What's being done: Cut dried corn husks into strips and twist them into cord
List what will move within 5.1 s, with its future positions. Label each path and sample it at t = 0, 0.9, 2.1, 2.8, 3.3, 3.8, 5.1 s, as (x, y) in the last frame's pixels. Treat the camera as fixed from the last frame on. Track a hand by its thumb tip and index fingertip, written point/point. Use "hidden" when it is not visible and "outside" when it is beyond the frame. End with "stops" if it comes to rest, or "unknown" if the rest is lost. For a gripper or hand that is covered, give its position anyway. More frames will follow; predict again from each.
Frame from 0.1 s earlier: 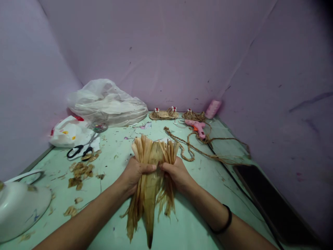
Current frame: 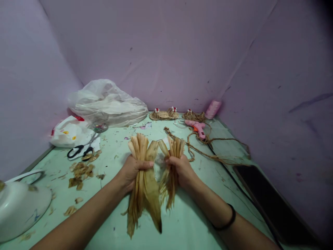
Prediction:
bundle of dried corn husks: (143, 178) (143, 179) (136, 175) (143, 179) (137, 174) (139, 174) (142, 178)
bundle of torn corn husk strips: (172, 172) (170, 179) (232, 140) (172, 176) (183, 156) (233, 152) (171, 174)
left hand: (155, 167)/(155, 157) (157, 165)/(156, 155) (150, 159)/(145, 155) (159, 163)/(158, 157) (144, 154)/(144, 154) (150, 158)/(147, 155) (158, 164)/(154, 160)
right hand: (168, 161)/(168, 160) (155, 167)/(160, 165) (235, 126)/(239, 127) (157, 158)/(165, 162) (177, 138)/(178, 140) (213, 122)/(213, 129) (162, 160)/(162, 160)

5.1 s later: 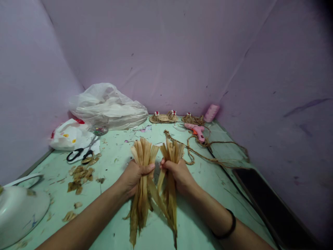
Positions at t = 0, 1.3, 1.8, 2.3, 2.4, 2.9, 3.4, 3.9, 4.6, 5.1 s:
bundle of dried corn husks: (143, 182) (141, 184) (142, 185) (132, 177) (134, 180) (140, 182) (142, 183) stops
bundle of torn corn husk strips: (171, 178) (170, 182) (170, 183) (245, 142) (254, 145) (177, 175) (179, 179) (176, 185) stops
left hand: (159, 167)/(154, 164) (159, 170)/(155, 163) (160, 171)/(155, 170) (150, 164)/(145, 165) (153, 166)/(147, 167) (156, 164)/(157, 166) (152, 158)/(160, 160) (159, 169)/(156, 160) stops
right hand: (162, 163)/(163, 164) (155, 170)/(157, 168) (159, 172)/(158, 169) (239, 125)/(246, 131) (247, 122)/(253, 129) (167, 154)/(167, 157) (162, 157)/(166, 160) (158, 168)/(162, 166) (158, 168)/(161, 166) (163, 168)/(165, 169)

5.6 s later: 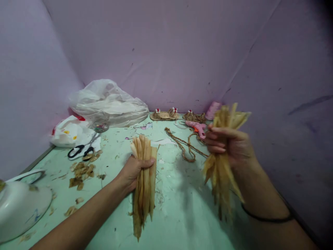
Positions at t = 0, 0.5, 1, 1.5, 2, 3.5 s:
bundle of torn corn husk strips: (223, 154) (173, 181) (172, 183) (180, 166) hidden (175, 177)
left hand: (156, 162)/(152, 158) (160, 168)/(156, 161) (161, 168)/(156, 163) (159, 166)/(152, 164) (159, 167)/(153, 165) (158, 162)/(155, 164)
right hand: (211, 132)/(210, 129) (157, 167)/(160, 165) (157, 169)/(156, 164) (177, 152)/(178, 151) unknown

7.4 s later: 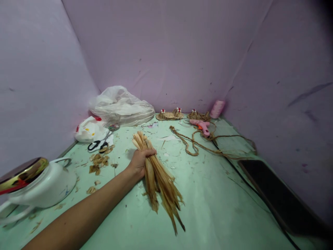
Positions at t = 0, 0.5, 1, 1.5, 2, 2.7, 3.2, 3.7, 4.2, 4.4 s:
bundle of dried corn husks: (151, 170) (150, 172) (150, 166) (148, 164) (150, 164) (148, 162) (149, 161) (149, 163) (146, 160) (146, 159)
bundle of torn corn husk strips: (165, 183) (164, 185) (162, 181) (168, 168) (171, 167) (171, 164) (170, 164) (169, 166) (181, 153) hidden
left hand: (156, 152)/(152, 151) (156, 153)/(152, 151) (162, 151)/(159, 148) (161, 152)/(164, 146) (163, 148)/(165, 146) (159, 148)/(158, 143) (162, 150)/(160, 144) (161, 153)/(160, 147) (159, 150)/(154, 147) (158, 148)/(152, 146)

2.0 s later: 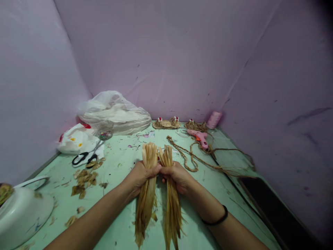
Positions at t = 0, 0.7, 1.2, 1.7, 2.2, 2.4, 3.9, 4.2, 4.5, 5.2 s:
bundle of dried corn husks: (147, 186) (145, 183) (146, 183) (147, 185) (143, 181) (142, 180) (144, 182) (145, 184) stops
bundle of torn corn husk strips: (171, 190) (171, 186) (171, 187) (169, 188) (182, 171) hidden hidden (184, 179) (176, 186) (174, 185)
left hand: (163, 167)/(164, 163) (158, 167)/(157, 159) (162, 170)/(159, 161) (160, 173)/(159, 164) (159, 169)/(152, 164) (157, 167)/(150, 163) (159, 167)/(152, 167) (161, 171)/(157, 166) (162, 175)/(161, 166) (161, 170)/(155, 170)
right hand: (157, 171)/(159, 167) (159, 168)/(158, 163) (159, 169)/(161, 165) (157, 170)/(157, 163) (177, 155)/(177, 151) unknown

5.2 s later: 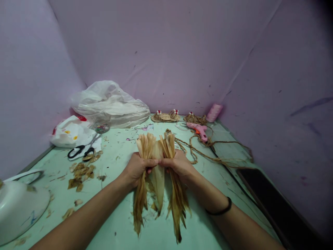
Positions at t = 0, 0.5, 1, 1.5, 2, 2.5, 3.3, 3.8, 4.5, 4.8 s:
bundle of torn corn husk strips: (174, 177) (180, 166) (196, 162) (178, 171) (174, 178) stops
left hand: (160, 162)/(154, 162) (159, 159)/(152, 160) (160, 163)/(154, 163) (156, 154)/(159, 157) (157, 154)/(161, 159) (160, 164)/(153, 162) (158, 164)/(153, 161) (159, 156)/(152, 154) (154, 152)/(147, 155) (156, 154)/(150, 159)
right hand: (159, 163)/(158, 160) (175, 149)/(176, 147) (182, 143)/(184, 139) (167, 146)/(170, 150) (158, 158)/(160, 159) (158, 159)/(158, 157) (157, 155)/(163, 155) (157, 157)/(158, 153) (160, 158)/(163, 155) (160, 157)/(161, 155)

